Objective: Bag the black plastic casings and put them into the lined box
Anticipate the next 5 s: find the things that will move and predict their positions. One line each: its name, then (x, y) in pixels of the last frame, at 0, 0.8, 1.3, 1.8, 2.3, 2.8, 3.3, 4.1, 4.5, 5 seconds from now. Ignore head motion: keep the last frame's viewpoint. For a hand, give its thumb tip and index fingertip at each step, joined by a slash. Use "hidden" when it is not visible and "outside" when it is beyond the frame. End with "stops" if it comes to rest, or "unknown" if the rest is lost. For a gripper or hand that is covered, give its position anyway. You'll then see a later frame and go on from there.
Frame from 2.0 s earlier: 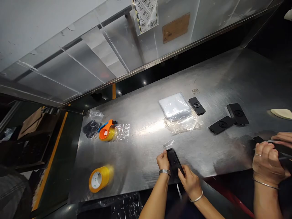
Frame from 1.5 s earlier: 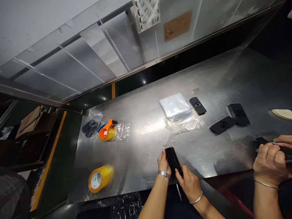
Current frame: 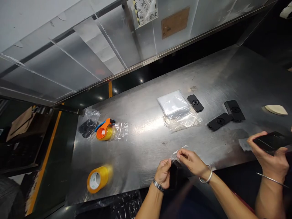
black plastic casing: (173, 175) (175, 182) (175, 199) (176, 201) (177, 199) (178, 197) (178, 198) (173, 199) (175, 203) (174, 202)
clear plastic bag: (179, 155) (176, 158) (180, 170) (184, 173) (179, 178) (179, 180) (176, 179) (173, 172) (177, 174) (178, 176)
left hand: (172, 159)/(178, 162) (169, 168)/(174, 174) (170, 182)/(176, 187) (169, 182)/(175, 187) (170, 190)/(174, 199) (172, 196)/(173, 206) (179, 202)/(179, 201) (179, 197)/(183, 197) (179, 195)/(190, 218) (179, 198)/(188, 200)
right hand: (177, 155)/(180, 161) (186, 175)/(183, 177) (189, 199)/(184, 200) (189, 201)/(185, 202) (191, 206)/(189, 206) (179, 208)/(173, 200) (184, 195)/(177, 189) (187, 200)/(183, 200) (187, 199)/(182, 199) (185, 190)/(184, 195)

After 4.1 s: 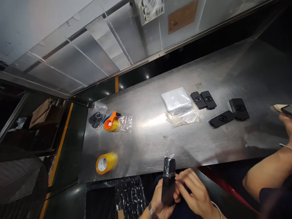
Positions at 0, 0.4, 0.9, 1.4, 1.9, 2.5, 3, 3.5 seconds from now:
black plastic casing: (168, 181) (170, 185) (169, 185) (171, 186) (172, 188) (173, 179) (171, 171) (167, 171)
clear plastic bag: (170, 160) (174, 162) (175, 164) (177, 163) (179, 164) (174, 165) (173, 167) (167, 171)
left hand: (174, 180)/(177, 181) (174, 179)/(181, 197) (174, 181)/(182, 184) (175, 183)/(182, 190) (178, 186)/(184, 191) (167, 175)/(171, 177) (160, 162)/(168, 163) (160, 152)/(167, 160)
right hand: (180, 182)/(176, 181) (180, 181)/(176, 180) (179, 174)/(178, 178) (181, 181)/(178, 181) (182, 182)/(182, 187) (176, 178)/(176, 179) (168, 185)/(166, 181) (174, 186)/(176, 202)

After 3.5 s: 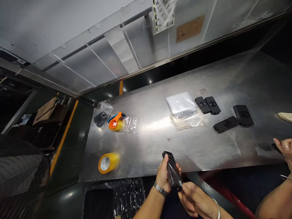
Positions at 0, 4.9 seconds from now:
left hand: (166, 152)/(172, 161) outside

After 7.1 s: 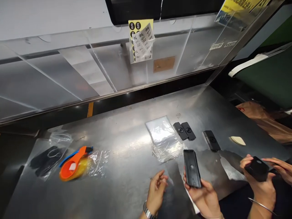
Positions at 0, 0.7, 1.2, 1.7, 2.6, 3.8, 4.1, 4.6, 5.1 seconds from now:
black plastic casing: (192, 168) outside outside outside (173, 201) (174, 194) stops
clear plastic bag: hidden hidden hidden hidden hidden (173, 170) (178, 179) (174, 208) (170, 206)
left hand: (164, 177)/(164, 170) (182, 215)/(173, 186) outside/(188, 216) outside (175, 195)/(167, 183) (173, 158)/(171, 163) (178, 176)/(176, 171) (177, 202)/(180, 194) (172, 199)/(173, 190)
right hand: (199, 175)/(188, 172) outside unknown

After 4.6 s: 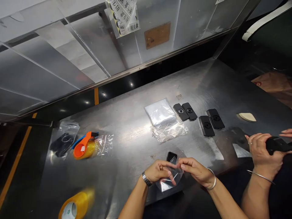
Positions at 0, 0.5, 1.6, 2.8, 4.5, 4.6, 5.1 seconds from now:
black plastic casing: (170, 165) (170, 165) (179, 171) (173, 165) (180, 177) (180, 177) (177, 176)
clear plastic bag: (169, 177) (166, 176) (172, 163) (155, 153) (162, 154) stops
left hand: (172, 172)/(177, 167) (168, 170)/(171, 164) (173, 170)/(168, 161) (153, 159)/(153, 156) (165, 164)/(167, 159) stops
right hand: (180, 165)/(178, 168) (177, 173)/(175, 177) (179, 172)/(175, 173) (176, 170)/(179, 159) (185, 180)/(184, 177) (184, 180)/(183, 177) (180, 178)/(179, 172)

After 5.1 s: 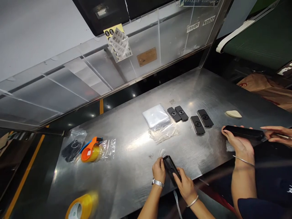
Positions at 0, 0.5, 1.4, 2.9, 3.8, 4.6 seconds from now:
black plastic casing: (172, 172) (171, 172) (169, 171) (177, 199) hidden (178, 208)
clear plastic bag: (159, 153) (159, 153) (161, 150) (179, 180) (179, 174) (183, 185)
left hand: (161, 159)/(164, 158) (160, 158)/(161, 161) (160, 157)/(163, 161) (176, 183)/(176, 189) unknown
right hand: (175, 173)/(175, 169) (174, 173)/(174, 169) (171, 175)/(173, 168) (183, 179)/(180, 177) (185, 180)/(181, 180) (189, 210)/(185, 212)

